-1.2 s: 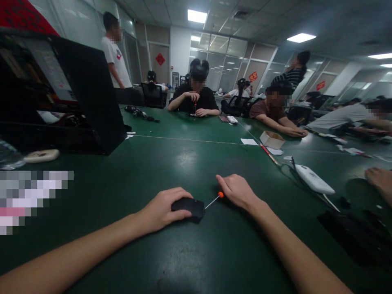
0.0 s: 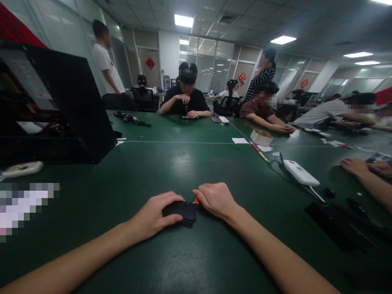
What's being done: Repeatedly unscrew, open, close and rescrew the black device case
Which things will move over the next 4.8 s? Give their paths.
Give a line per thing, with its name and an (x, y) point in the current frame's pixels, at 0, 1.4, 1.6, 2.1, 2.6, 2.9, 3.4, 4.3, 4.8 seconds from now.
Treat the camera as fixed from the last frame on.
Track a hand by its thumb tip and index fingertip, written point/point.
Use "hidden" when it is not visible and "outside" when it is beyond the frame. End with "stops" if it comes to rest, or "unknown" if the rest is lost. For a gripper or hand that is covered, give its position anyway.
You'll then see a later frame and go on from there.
orange and black screwdriver: (197, 202) (193, 199) (194, 197) (192, 196) (191, 197) (187, 198) (188, 200) (186, 196) (189, 197)
black case with green circuit board: (181, 215) (180, 214) (180, 211) (178, 212) (178, 212) (177, 212) (174, 211) stops
flat black case lid: (181, 210) (180, 209) (179, 207) (177, 206) (176, 207) (176, 207) (166, 183) (160, 179) (158, 178)
left hand: (183, 216)/(186, 205) (183, 216)/(186, 203) (183, 215)/(186, 200) (179, 214)/(182, 198) (179, 214)/(182, 198) (178, 214)/(181, 198) (161, 179)/(169, 187) (158, 173)/(164, 190) (152, 169)/(161, 193)
right hand: (194, 188)/(202, 196) (191, 189)/(199, 196) (191, 187)/(199, 194) (190, 189)/(198, 195) (190, 190)/(196, 197) (187, 192)/(192, 200) (189, 189)/(194, 205) (189, 193)/(190, 195) (170, 223)/(168, 199)

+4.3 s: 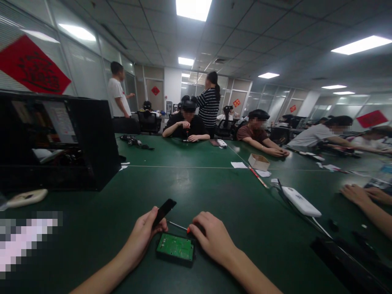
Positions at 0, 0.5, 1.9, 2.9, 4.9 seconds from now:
black case with green circuit board: (175, 248) (172, 248) (178, 239) (276, 208) (271, 205)
flat black case lid: (163, 212) (160, 210) (178, 234) (272, 202) (269, 201)
left hand: (161, 206)/(166, 224) (155, 202)/(162, 227) (170, 252)/(176, 242) (172, 239)/(177, 240) outside
right hand: (190, 226)/(191, 229) (171, 264)/(169, 235) (178, 254)/(175, 235) (280, 203)/(277, 198) (273, 205)/(275, 199)

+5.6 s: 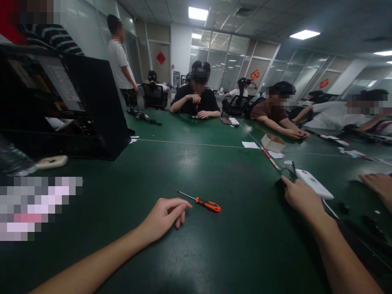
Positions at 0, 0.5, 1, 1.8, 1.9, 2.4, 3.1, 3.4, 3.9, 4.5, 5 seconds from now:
orange and black screwdriver: (204, 203) (204, 203) (204, 203) (206, 200) (213, 191) (237, 198) (230, 199) (231, 195) (230, 193) (225, 196) (224, 197)
black case with green circuit board: (284, 185) (292, 192) stops
flat black case lid: (285, 181) (293, 188) stops
black device case: hidden hidden (266, 220) (193, 220) stops
left hand: (187, 203)/(190, 211) (180, 190)/(181, 213) (180, 196)/(180, 217) (194, 230)/(199, 209) stops

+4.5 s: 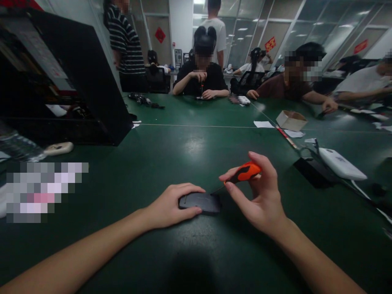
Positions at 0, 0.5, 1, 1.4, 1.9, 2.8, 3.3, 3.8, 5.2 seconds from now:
orange and black screwdriver: (238, 176) (235, 177) (236, 177) (234, 174) (235, 175) (234, 179) (234, 177) (228, 190) (224, 188)
right hand: (229, 186)/(249, 152) (223, 187)/(250, 151) (224, 186)/(245, 152) (224, 184)/(243, 148) (224, 186)/(240, 151) (226, 190)/(243, 152) (223, 189)/(246, 155) (217, 201)/(250, 170) (218, 202)/(236, 167)

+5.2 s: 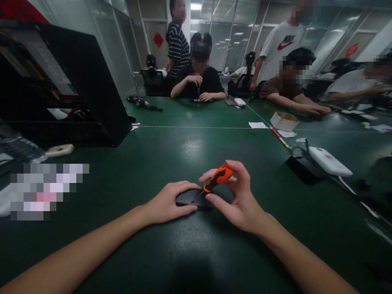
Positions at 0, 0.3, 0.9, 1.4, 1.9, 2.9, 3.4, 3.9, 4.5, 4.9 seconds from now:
orange and black screwdriver: (214, 180) (213, 181) (214, 181) (212, 181) (216, 184) (218, 186) (216, 191) (218, 187) (218, 186) (215, 192)
right hand: (211, 195)/(224, 162) (212, 193)/(222, 163) (210, 195)/(225, 162) (213, 193)/(222, 164) (210, 197)/(225, 167) (210, 196)/(231, 170) (207, 201)/(227, 181) (209, 200)/(228, 171) (212, 197)/(226, 171) (207, 203)/(225, 177)

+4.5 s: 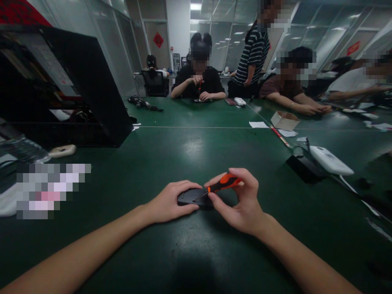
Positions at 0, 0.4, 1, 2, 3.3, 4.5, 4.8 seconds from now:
orange and black screwdriver: (220, 185) (216, 191) (231, 181) (226, 177) (230, 174) (216, 190) (227, 191)
black device case: (195, 198) (193, 202) (191, 198) (188, 194) stops
left hand: (198, 207)/(203, 189) (197, 209)/(203, 192) (200, 206)/(198, 191) (198, 202)/(195, 187) stops
right hand: (214, 196)/(228, 170) (209, 202)/(227, 175) (219, 192)/(245, 165) (219, 186)/(239, 159) (222, 175)/(241, 161) (226, 191)/(234, 201) (226, 195)/(234, 203)

